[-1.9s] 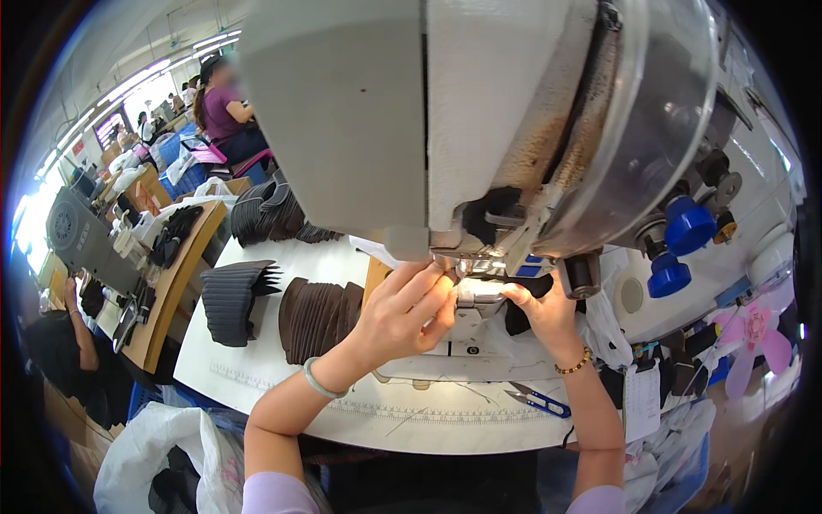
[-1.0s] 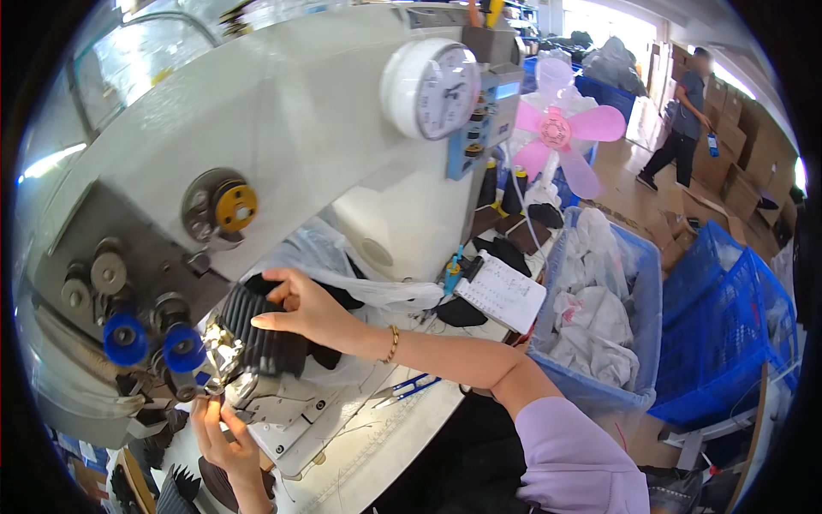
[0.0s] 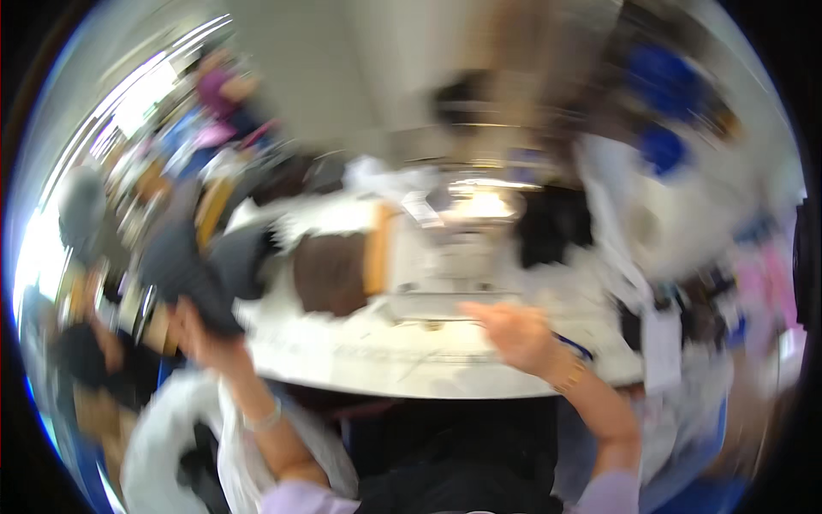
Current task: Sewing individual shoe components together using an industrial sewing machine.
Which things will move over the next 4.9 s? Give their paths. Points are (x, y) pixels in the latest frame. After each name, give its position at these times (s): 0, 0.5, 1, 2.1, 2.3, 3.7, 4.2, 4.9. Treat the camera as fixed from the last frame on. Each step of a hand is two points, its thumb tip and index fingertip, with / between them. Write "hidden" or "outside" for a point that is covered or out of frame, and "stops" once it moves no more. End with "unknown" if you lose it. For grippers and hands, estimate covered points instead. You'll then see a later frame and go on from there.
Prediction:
black ribbed shoe panel with brown trim: (184, 267) (247, 261) (247, 264) (237, 267) stops
black ribbed shoe panel: hidden hidden hidden hidden hidden (571, 196) (619, 193) (495, 335)
left hand: (192, 304)/(186, 287) (234, 252)/(206, 250) (231, 256)/(208, 251) (334, 205)/(326, 204) (362, 245)/(341, 226) (361, 263)/(323, 228) (355, 260)/(329, 228) (372, 268)/(379, 244)
right hand: (483, 322)/(467, 305) (519, 306)/(504, 304) (569, 237)/(563, 227) (568, 221)/(556, 183) (572, 221)/(563, 189) (570, 196)/(575, 176) (641, 223)/(645, 208) (453, 324)/(464, 306)

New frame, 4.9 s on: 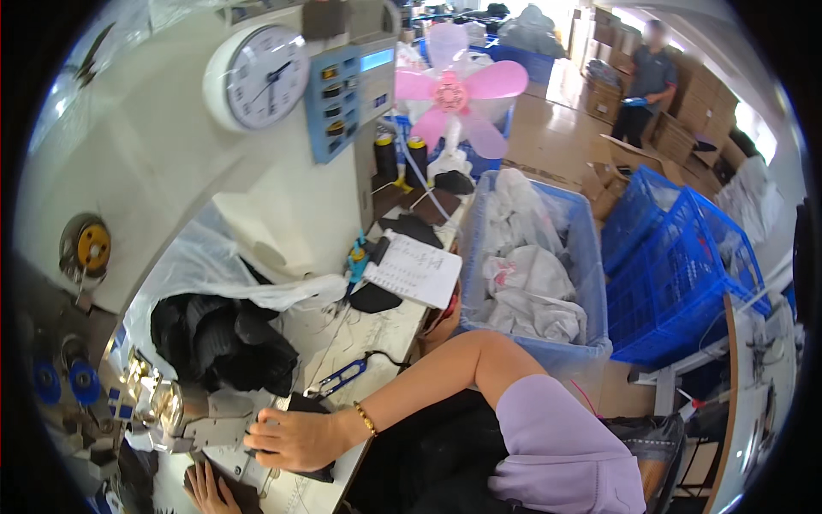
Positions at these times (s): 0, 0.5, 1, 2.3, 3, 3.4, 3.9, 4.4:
black ribbed shoe panel: (303, 436) (298, 431) (217, 443) (217, 414) (227, 402) (214, 426) (210, 435) (221, 418)
brown leather strip: hidden hidden (242, 499) (210, 478) (228, 440) (227, 472) (227, 494) (234, 466)
left hand: (221, 481)/(204, 463) (223, 480)/(200, 459) (213, 461)/(190, 452) (169, 463)/(155, 438) (206, 445)/(170, 421) (192, 465)/(173, 445) (186, 476)/(169, 459) (209, 468)/(191, 446)
right hand: (276, 464)/(262, 450) (312, 469)/(272, 457) (217, 445)/(198, 448) (224, 413)/(198, 412) (226, 399)/(204, 403) (229, 415)/(195, 433) (226, 431)/(194, 440) (227, 410)/(205, 424)

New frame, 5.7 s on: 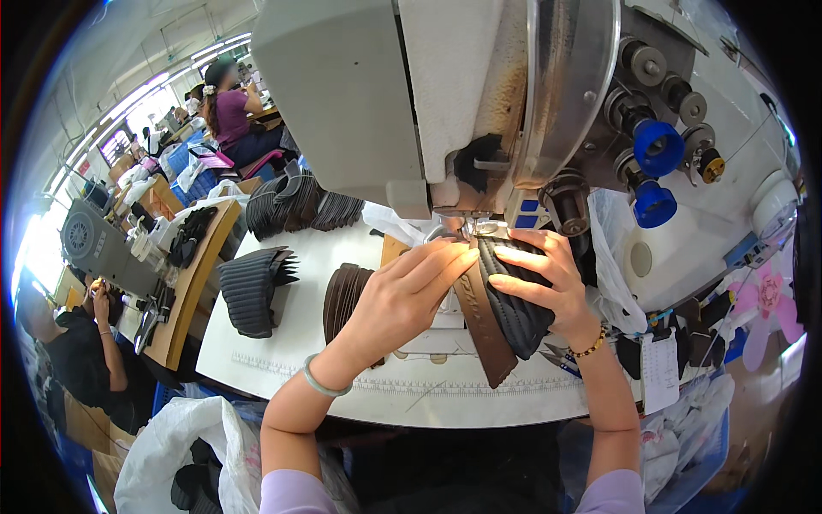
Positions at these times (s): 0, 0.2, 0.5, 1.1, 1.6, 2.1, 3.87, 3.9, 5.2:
black ribbed shoe panel: (516, 296) (517, 295) (518, 293) (496, 295) (510, 295) (526, 276) (513, 280) (511, 281) (512, 291)
brown leather strip: (480, 317) (482, 318) (484, 312) (457, 317) (472, 314) (495, 305) (481, 317) stops
left hand: (440, 283)/(469, 253) (440, 284)/(469, 253) (440, 282)/(469, 252) (433, 290)/(456, 261) (448, 283)/(466, 256) (465, 281)/(476, 253) (455, 276)/(464, 257) stops

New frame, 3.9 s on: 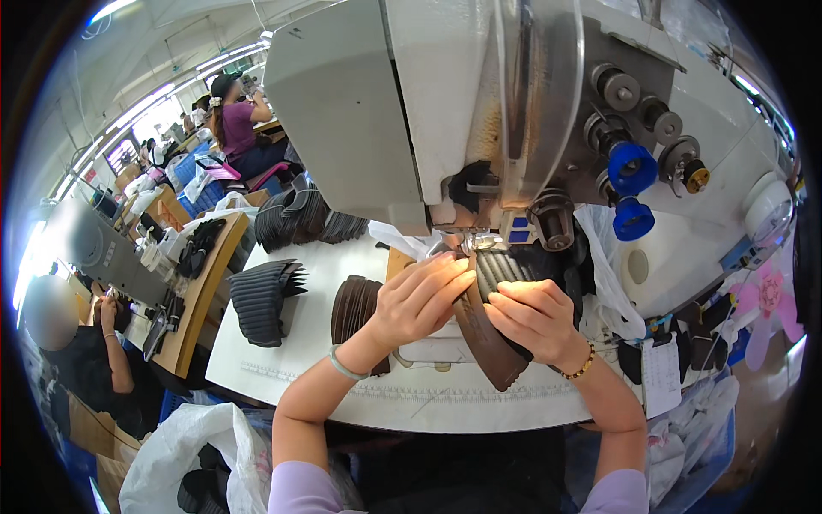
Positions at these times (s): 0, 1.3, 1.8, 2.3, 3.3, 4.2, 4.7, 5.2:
left hand: (455, 290)/(463, 271) (452, 292)/(468, 275) (452, 295)/(469, 275) (452, 295)/(472, 274) (452, 303)/(465, 292) (465, 308)/(474, 296) (460, 311)/(478, 296) (457, 296)/(471, 280)
right hand: (499, 319)/(486, 309) (506, 319)/(500, 290) (505, 315)/(501, 290) (507, 314)/(503, 287) (502, 320)/(499, 311) (502, 335)/(499, 310) (505, 330)/(500, 312) (499, 322)/(494, 299)

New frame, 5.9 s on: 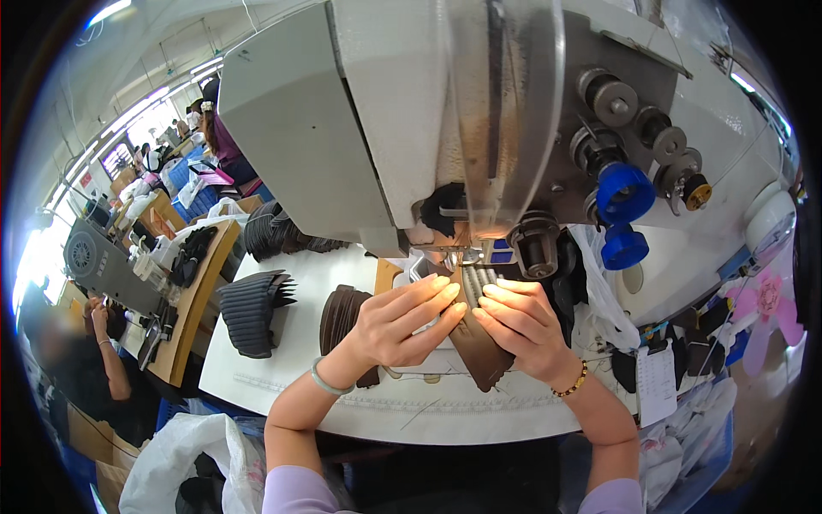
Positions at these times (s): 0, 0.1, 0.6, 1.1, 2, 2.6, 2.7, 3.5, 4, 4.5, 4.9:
black ribbed shoe panel: (492, 298) (492, 297) (490, 297) (489, 298) (489, 296) (486, 292) (485, 293) (487, 286) stops
brown leather strip: (466, 332) (467, 331) (466, 327) (461, 326) (465, 324) (460, 320) (459, 321) (457, 295) (455, 296) (452, 286) (450, 283)
left hand: (438, 318)/(458, 304) (439, 317)/(459, 304) (442, 318)/(462, 300) (441, 329)/(457, 312) (444, 320)/(461, 310) (439, 310)/(456, 299) (439, 311)/(455, 300) (434, 334)/(459, 307) (432, 317)/(452, 293) (433, 324)/(455, 298) (451, 330)/(463, 318)
right hand: (483, 333)/(476, 314) (483, 333)/(476, 314) (487, 328)/(478, 307) (486, 326)/(479, 312) (495, 324)/(483, 312) (486, 321)/(475, 304) (485, 320)/(474, 305) (486, 323)/(475, 313) (484, 316)/(473, 300) stops

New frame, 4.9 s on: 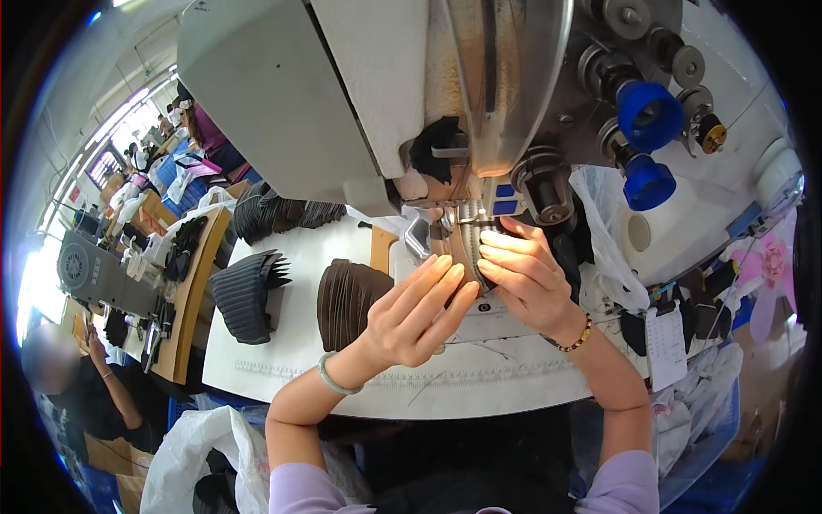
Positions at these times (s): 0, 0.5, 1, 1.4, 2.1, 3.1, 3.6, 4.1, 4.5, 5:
black ribbed shoe panel: (488, 244) (505, 250) (507, 252) (506, 249) (506, 243) (520, 228) (521, 227) (520, 227) (546, 245) (485, 362)
brown leather strip: (451, 245) (454, 247) (458, 249) (456, 242) (459, 240) hidden hidden hidden (509, 238) (533, 312)
left hand: (455, 295)/(467, 281) (461, 295)/(469, 287) (459, 289)/(469, 284) (452, 283)/(464, 272) (443, 263)/(457, 253) (443, 255)/(445, 244) (441, 251)/(444, 237) (438, 254)/(444, 236) (436, 254)/(432, 230) (451, 377)/(447, 333)
right hand: (485, 278)/(480, 267) (499, 290)/(521, 227) (504, 296)/(514, 235) (498, 287)/(514, 229) (495, 272)/(521, 226) (509, 240)/(528, 197) (508, 240)/(531, 191) (513, 242)/(529, 210) (547, 213)/(549, 186) (501, 382)/(496, 360)

